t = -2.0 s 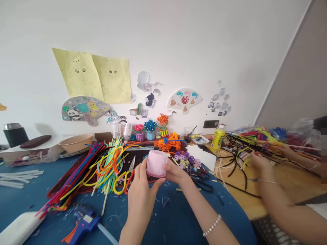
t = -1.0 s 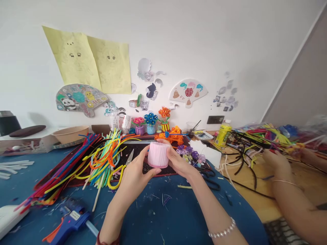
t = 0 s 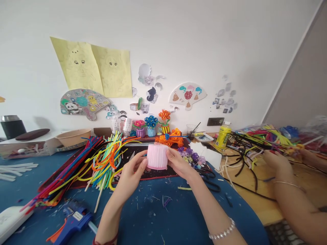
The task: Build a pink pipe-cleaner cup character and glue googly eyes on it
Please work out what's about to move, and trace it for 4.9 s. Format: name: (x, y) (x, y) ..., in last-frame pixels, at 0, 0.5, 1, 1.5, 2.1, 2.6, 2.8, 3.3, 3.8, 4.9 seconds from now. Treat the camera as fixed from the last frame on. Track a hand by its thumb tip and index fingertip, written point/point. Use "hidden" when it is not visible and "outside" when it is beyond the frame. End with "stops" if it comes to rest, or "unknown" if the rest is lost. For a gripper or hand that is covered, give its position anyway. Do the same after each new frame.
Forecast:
left hand: (148, 161)/(150, 153) (147, 159)/(148, 152) (147, 159)/(145, 151) (146, 160)/(144, 153) (144, 159)/(146, 153) (148, 159)/(142, 156) (139, 157)/(141, 155) (140, 164)/(145, 156) (141, 169)/(147, 158) (140, 168)/(146, 157)
right hand: (166, 151)/(155, 144) (165, 150)/(156, 144) (163, 152)/(155, 146) (163, 155)/(154, 149) (160, 156)/(153, 148) (159, 161)/(149, 153) (161, 156)/(151, 152) (159, 153)/(153, 147) (157, 156)/(153, 152) (154, 161)/(158, 151)

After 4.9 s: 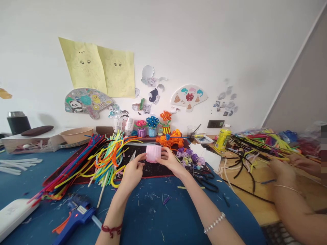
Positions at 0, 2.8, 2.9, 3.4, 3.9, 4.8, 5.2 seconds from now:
pink pipe-cleaner cup: (153, 154) (157, 158) (160, 156) (163, 157) (163, 157) (163, 157) (158, 158)
googly eye: hidden hidden hidden hidden hidden (170, 159) (153, 161)
left hand: (141, 166)/(147, 155) (155, 163)/(150, 148) (158, 163)/(154, 148) (188, 157)/(190, 159) (194, 161)/(190, 159) (171, 156)/(167, 162) (154, 160)/(153, 164)
right hand: (155, 160)/(159, 150) (213, 151)/(205, 148) (204, 155)/(195, 152) (198, 160)/(191, 160) (198, 160)/(193, 160) (184, 158)/(179, 154) (154, 171)/(157, 148)

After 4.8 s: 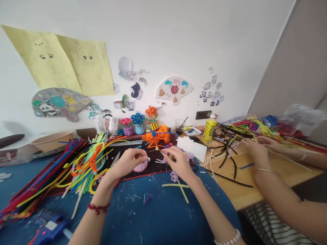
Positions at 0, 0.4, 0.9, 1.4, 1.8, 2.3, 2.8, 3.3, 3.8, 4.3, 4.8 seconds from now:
googly eye: (149, 160) (133, 164) (133, 160) (134, 159) (134, 164) (135, 167) stops
left hand: (149, 157)/(146, 163) (133, 164)/(133, 167) (134, 159)/(134, 163) (133, 159)/(134, 163) (134, 163)/(135, 166) (135, 168)/(134, 173) (137, 169)/(135, 171) (137, 170)/(136, 171) (137, 171)/(136, 173) stops
right hand: (166, 156)/(161, 152) (136, 174)/(138, 149) (135, 169)/(142, 151) (139, 159)/(139, 161) (135, 166)/(136, 168) (137, 169)/(137, 174) (137, 170)/(135, 175) (137, 170)/(136, 175) (136, 171)/(136, 176) stops

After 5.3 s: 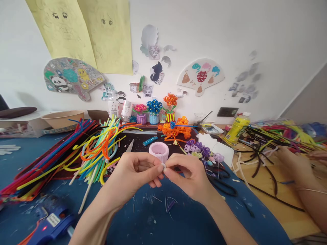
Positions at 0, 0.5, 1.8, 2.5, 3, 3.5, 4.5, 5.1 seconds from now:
googly eye: (163, 167) (166, 163) (160, 166) (159, 167) (159, 165) (158, 159) stops
left hand: (172, 176)/(166, 172) (169, 164)/(168, 173) (165, 174)/(164, 176) (164, 174)/(162, 175) (162, 166)/(160, 179) (160, 159)/(161, 172) (158, 163)/(160, 176) (159, 161)/(160, 176)
right hand: (165, 171)/(164, 177) (166, 169)/(167, 168) (161, 167)/(167, 175) (158, 170)/(164, 176) (158, 169)/(164, 173) (159, 159)/(153, 156) (158, 160)/(150, 155) (159, 160)/(150, 155)

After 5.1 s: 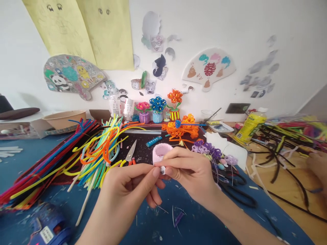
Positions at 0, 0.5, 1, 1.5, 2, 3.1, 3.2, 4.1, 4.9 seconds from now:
pink pipe-cleaner cup: (162, 154) (162, 154) (162, 154) (162, 154) (162, 154) (162, 154) (162, 154) (163, 157) (165, 171)
googly eye: hidden hidden hidden hidden hidden (237, 158) (229, 161) hidden (158, 172)
left hand: (166, 171)/(167, 191) (206, 170)/(195, 182) (203, 162)/(197, 170) (231, 159)/(228, 161) (232, 159)/(228, 160) (235, 160)/(229, 166) (231, 164)/(224, 170) (164, 164)/(160, 166) (165, 164)/(162, 164)
right hand: (166, 171)/(155, 165) (224, 152)/(213, 148) (238, 174)/(230, 171) (241, 158)/(231, 158) (242, 160)/(232, 161) (237, 158)/(229, 160) (233, 155)/(225, 158) (169, 167)/(174, 165) (167, 171)/(175, 170)

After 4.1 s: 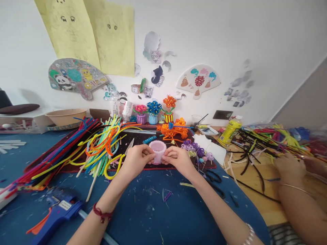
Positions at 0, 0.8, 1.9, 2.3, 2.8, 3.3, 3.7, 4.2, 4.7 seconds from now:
pink pipe-cleaner cup: (157, 152) (157, 162) (161, 177) (161, 177) (161, 177) (161, 177) (161, 177) (162, 177) (163, 175)
googly eye: hidden (153, 160) (157, 166) (157, 165) (157, 166) (156, 165) (157, 166) stops
left hand: (157, 155)/(154, 157) (159, 153)/(156, 155) (160, 160)/(159, 163) (160, 159)/(159, 163) (159, 160)/(158, 164) (158, 159)/(158, 164) (160, 160)/(159, 164) stops
right hand: (161, 158)/(165, 157) (160, 159)/(166, 159) (164, 163)/(168, 167) (164, 162)/(169, 168) (166, 166)/(169, 167) (168, 170)/(171, 166) (168, 196)/(163, 163) (167, 168)/(163, 167) (167, 165)/(165, 167)

